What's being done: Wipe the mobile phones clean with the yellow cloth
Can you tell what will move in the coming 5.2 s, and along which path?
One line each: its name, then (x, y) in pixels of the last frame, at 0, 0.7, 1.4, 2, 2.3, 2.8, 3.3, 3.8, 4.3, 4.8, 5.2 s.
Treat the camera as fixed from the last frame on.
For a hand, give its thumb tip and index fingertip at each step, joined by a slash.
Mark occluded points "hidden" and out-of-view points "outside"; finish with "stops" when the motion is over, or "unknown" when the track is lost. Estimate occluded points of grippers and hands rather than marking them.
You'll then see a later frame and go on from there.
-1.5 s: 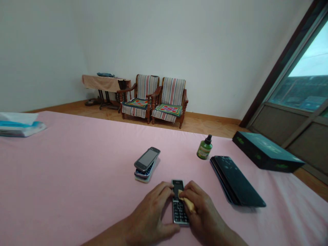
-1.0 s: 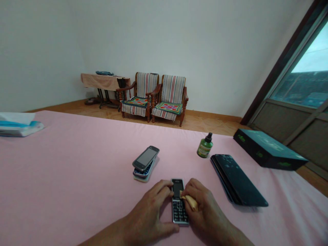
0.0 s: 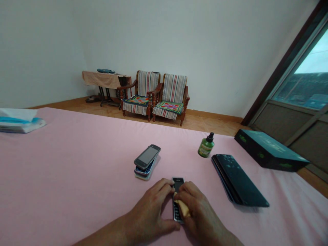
yellow cloth: (183, 208) (191, 200) (181, 183) (182, 195) (183, 204) (187, 207) (186, 185) (192, 188) (190, 185) (195, 208) (193, 201)
left hand: (179, 230)/(181, 198) (178, 229)/(183, 198) (178, 226)/(182, 204) (177, 227)/(177, 201) (176, 225)/(176, 199) (176, 228)/(181, 192) stops
right hand: (187, 213)/(175, 209) (192, 200)/(184, 202) (181, 182)/(171, 181) (184, 197)/(170, 193) (182, 205)/(170, 203) (186, 206)/(178, 208) (185, 184)/(175, 182) (190, 186)/(181, 186) (185, 182)/(179, 182) (190, 208)/(180, 206) (190, 199)/(182, 202)

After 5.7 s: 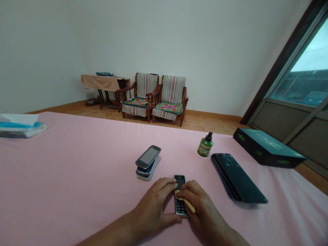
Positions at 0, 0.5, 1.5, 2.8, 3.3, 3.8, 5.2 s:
yellow cloth: (188, 204) (198, 202) (197, 203) (202, 200) (196, 209) (188, 210) (190, 205)
right hand: (185, 203)/(174, 204) (194, 200)/(186, 200) (195, 203)/(185, 204) (199, 201)/(191, 202) (195, 208)/(187, 213) (183, 208)/(178, 213) (186, 198)/(178, 203)

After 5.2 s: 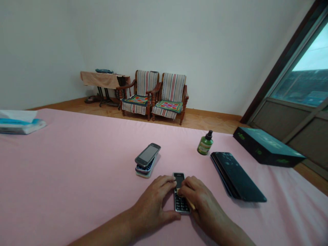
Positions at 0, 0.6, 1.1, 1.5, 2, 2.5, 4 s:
yellow cloth: (189, 202) (191, 203) (195, 201) (186, 202) (197, 201) (194, 196) (199, 194)
left hand: (180, 223)/(182, 186) (179, 223)/(182, 187) (180, 223)/(182, 186) (180, 222)/(182, 186) (179, 218)/(181, 184) (176, 213)/(179, 181) (176, 212)/(179, 181)
right hand: (185, 196)/(177, 201) (184, 198)/(177, 203) (192, 203)/(183, 206) (182, 197)/(171, 201) (193, 202)/(185, 203) (189, 194)/(182, 196) (195, 193)/(187, 192)

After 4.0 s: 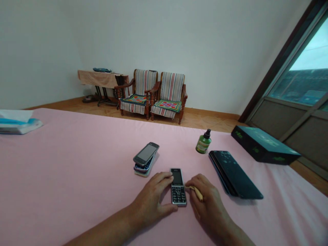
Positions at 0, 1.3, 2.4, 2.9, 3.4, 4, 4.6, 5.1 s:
yellow cloth: (197, 192) (196, 198) (181, 201) (195, 198) (195, 198) (186, 201) (185, 201) (195, 200)
right hand: (193, 191)/(185, 190) (194, 198)/(187, 199) (176, 200)/(173, 202) (193, 197)/(185, 201) (189, 197)/(185, 202) (181, 199)/(178, 204) (181, 200)/(176, 207) (187, 199)/(185, 204)

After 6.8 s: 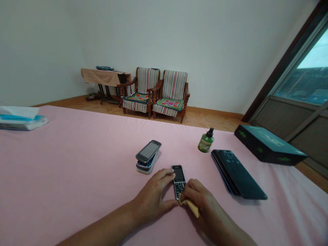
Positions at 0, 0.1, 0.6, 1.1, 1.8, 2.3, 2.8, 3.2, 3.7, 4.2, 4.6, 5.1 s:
black and silver keypad phone: (179, 182) (180, 183) (179, 186) (178, 186) (178, 184) (177, 183) (177, 181) (179, 180) (178, 179) (176, 179) (176, 178) (175, 176)
yellow cloth: (192, 207) (197, 208) (197, 185) (189, 185) (194, 199) (190, 190) (193, 174) (184, 194) (187, 189) (194, 173) (191, 180) (191, 179)
left hand: (178, 204)/(181, 176) (177, 205)/(181, 177) (176, 210)/(182, 182) (177, 210)/(182, 181) (175, 205)/(181, 180) (174, 200)/(179, 191) (174, 196)/(177, 191) (172, 196)/(174, 194) (170, 195)/(174, 186) (170, 191)/(179, 182) (171, 192)/(180, 182) (172, 186)/(177, 176)
right hand: (186, 201)/(181, 209) (192, 201)/(187, 208) (190, 173)/(188, 174) (186, 176)/(182, 179) (186, 184)/(188, 185) (187, 172)/(189, 177) (188, 169)/(182, 170) (181, 191)/(171, 188) (184, 187)/(173, 183) (192, 165)/(188, 163) (190, 171)/(185, 175) (189, 171)/(182, 173)

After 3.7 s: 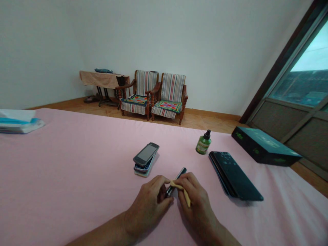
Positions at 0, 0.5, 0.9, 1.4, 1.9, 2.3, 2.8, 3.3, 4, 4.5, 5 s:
black and silver keypad phone: (176, 182) (174, 182) (173, 181) (172, 179) (174, 175) (176, 176) (172, 172) (185, 171) (176, 184) (174, 185) (176, 182)
yellow cloth: (184, 192) (191, 175) (188, 183) (189, 182) (194, 180) (188, 186) (178, 204) (205, 193) (193, 187) (190, 189) (194, 193)
left hand: (168, 199)/(172, 189) (168, 194)/(176, 185) (168, 195)/(177, 185) (170, 189)/(175, 179) (172, 182)/(171, 174) (178, 193)/(180, 174) (175, 187)/(172, 166) (166, 183)/(163, 161) (169, 187)/(172, 184) (170, 185)/(171, 188) (167, 185)/(168, 187)
right hand: (181, 190)/(171, 186) (190, 168)/(186, 166) (188, 174)/(182, 178) (187, 174)/(180, 176) (189, 166)/(183, 167) (184, 170)/(181, 177) (170, 185)/(169, 192) (195, 183)/(198, 189) (189, 182)/(179, 176) (188, 185)/(178, 180) (191, 181)/(188, 188)

